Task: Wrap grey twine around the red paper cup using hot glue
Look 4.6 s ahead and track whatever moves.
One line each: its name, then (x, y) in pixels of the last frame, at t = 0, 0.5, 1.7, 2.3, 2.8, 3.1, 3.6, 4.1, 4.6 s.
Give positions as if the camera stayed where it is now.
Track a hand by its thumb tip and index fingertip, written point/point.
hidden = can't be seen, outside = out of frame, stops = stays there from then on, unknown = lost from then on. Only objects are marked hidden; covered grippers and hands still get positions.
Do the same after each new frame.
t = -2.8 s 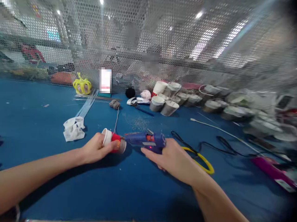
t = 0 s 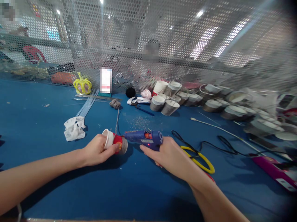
red paper cup: (116, 142) (115, 142) (123, 148) (123, 152) (123, 156) (123, 158) (124, 159) stops
blue hot glue gun: (147, 138) (149, 122) (151, 123) stops
grey twine: (117, 119) (117, 119) (121, 122) (130, 121) (130, 123) (128, 126) (125, 127) (123, 127) (122, 127)
left hand: (118, 145)/(108, 153) (118, 145)/(108, 154) (124, 154)/(118, 161) (127, 147)/(118, 155) (126, 151)/(117, 160) (126, 154)/(116, 163) (125, 157)/(114, 166) (125, 160)/(112, 169) (125, 163)/(113, 172)
right hand: (142, 145)/(156, 158) (146, 131)/(149, 131) (125, 128)/(116, 141) (136, 131)/(136, 135) (138, 128)/(140, 134) (136, 129)/(138, 136) (131, 132)/(134, 138) (128, 136)/(131, 142) (126, 139)/(129, 145)

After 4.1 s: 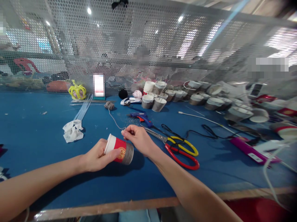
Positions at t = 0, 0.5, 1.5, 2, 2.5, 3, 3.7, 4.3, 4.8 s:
red paper cup: (119, 150) (119, 150) (120, 152) (114, 136) (112, 137) (115, 143) (115, 139) (114, 137) (113, 137)
blue hot glue gun: (142, 118) (142, 118) (142, 118) (142, 118) (142, 118) (142, 118) (142, 116) (142, 120) (142, 132)
grey twine: (116, 123) (116, 123) (115, 123) (110, 119) stops
left hand: (120, 150)/(110, 159) (120, 152)/(111, 161) (120, 156)/(112, 165) (116, 133)/(118, 141) (115, 131)/(116, 138) (117, 137)/(113, 145) (116, 137)/(113, 146) (115, 135)/(109, 142) (115, 133)/(109, 142)
right hand: (122, 131)/(125, 136) (120, 134)/(124, 139) (118, 138)/(122, 141) (124, 127)/(118, 132) (117, 141)/(115, 129) (124, 130)/(109, 136) (142, 117)/(143, 115) (139, 130)/(137, 130) (138, 140)/(145, 146)

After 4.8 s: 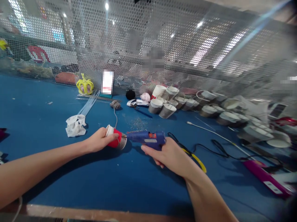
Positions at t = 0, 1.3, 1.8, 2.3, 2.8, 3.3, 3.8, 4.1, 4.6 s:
left hand: (118, 134)/(111, 143) (119, 134)/(116, 144) (119, 134)/(119, 143) (119, 134)/(119, 143) (119, 135)/(113, 144) (119, 135)/(113, 143) (118, 135)/(110, 143) (118, 135)/(110, 143) (118, 136)/(113, 144)
right hand: (143, 147)/(150, 154) (142, 149)/(154, 160) (142, 149)/(152, 158) (142, 151)/(153, 160) (142, 147)/(155, 158) (141, 146)/(154, 157) (141, 145)/(153, 157) (140, 144)/(152, 155) (139, 143)/(151, 155)

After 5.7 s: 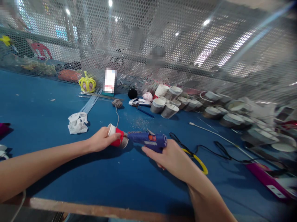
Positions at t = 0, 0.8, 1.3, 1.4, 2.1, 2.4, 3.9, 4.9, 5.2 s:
red paper cup: (118, 137) (118, 137) (119, 139) (119, 139) (119, 138) (119, 139) (120, 140) (124, 151) (122, 149)
blue hot glue gun: (150, 140) (150, 141) (149, 136) (149, 136) (152, 123) (153, 117) (145, 119) (153, 122) (153, 122)
grey twine: (118, 117) (118, 117) (118, 117) (118, 117) (118, 117) (118, 117) (118, 117) (129, 118) (132, 119)
left hand: (121, 133)/(116, 142) (121, 133)/(120, 142) (121, 138)/(114, 146) (121, 138)/(114, 146) (121, 139)/(113, 146) (121, 140)/(112, 146) (122, 141)/(112, 147) (125, 152)/(114, 158) (125, 144)/(115, 153)
right hand: (144, 147)/(155, 157) (144, 149)/(157, 160) (143, 144)/(153, 155) (143, 144)/(151, 154) (148, 130)/(151, 129) (152, 120)/(153, 127) (148, 122)/(147, 125) (131, 129)/(131, 133) (143, 122)/(144, 129)

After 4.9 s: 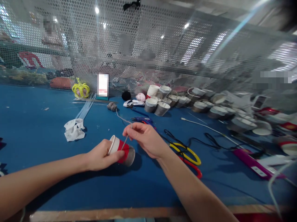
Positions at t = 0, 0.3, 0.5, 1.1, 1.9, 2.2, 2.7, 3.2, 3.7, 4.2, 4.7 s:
red paper cup: (122, 152) (120, 150) (120, 151) (122, 153) (121, 150) (121, 151) (121, 152) (118, 136) (114, 138) (114, 142) (115, 142)
left hand: (123, 153)/(114, 160) (123, 146)/(114, 155) (123, 146)/(114, 156) (123, 153)/(112, 162) (120, 156)/(114, 163) (119, 158)/(115, 165) (119, 159)/(116, 165) (117, 145)/(120, 146) (119, 135)/(119, 141) (119, 137)/(116, 143) (118, 135)/(115, 143)
right hand: (126, 130)/(126, 134) (137, 123)/(138, 129) (137, 123)/(138, 128) (130, 127)/(133, 133) (124, 133)/(126, 139) (123, 135)/(125, 141) (122, 135)/(125, 141) (127, 130)/(121, 130) (121, 139)/(117, 131) (131, 128)/(112, 134) (154, 108)/(146, 112)

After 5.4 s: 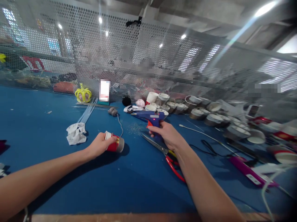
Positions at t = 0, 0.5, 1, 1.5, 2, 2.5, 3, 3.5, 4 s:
blue hot glue gun: (151, 117) (142, 141) (140, 146) (140, 148) (141, 148) (142, 145) (143, 146) (144, 146) (144, 143)
left hand: (118, 137)/(115, 145) (115, 135)/(115, 143) (115, 135)/(116, 142) (116, 135)/(117, 142) (115, 136)/(116, 144) (117, 138)/(113, 148) (117, 140)/(116, 148) (117, 140)/(114, 149) (118, 145)/(114, 153)
right hand: (147, 127)/(148, 126) (138, 147)/(141, 152) (138, 151)/(141, 154) (140, 152)/(143, 158) (140, 150)/(143, 157) (139, 149)/(142, 153) (140, 151)/(147, 157) (141, 151)/(147, 157) (140, 148)/(148, 155)

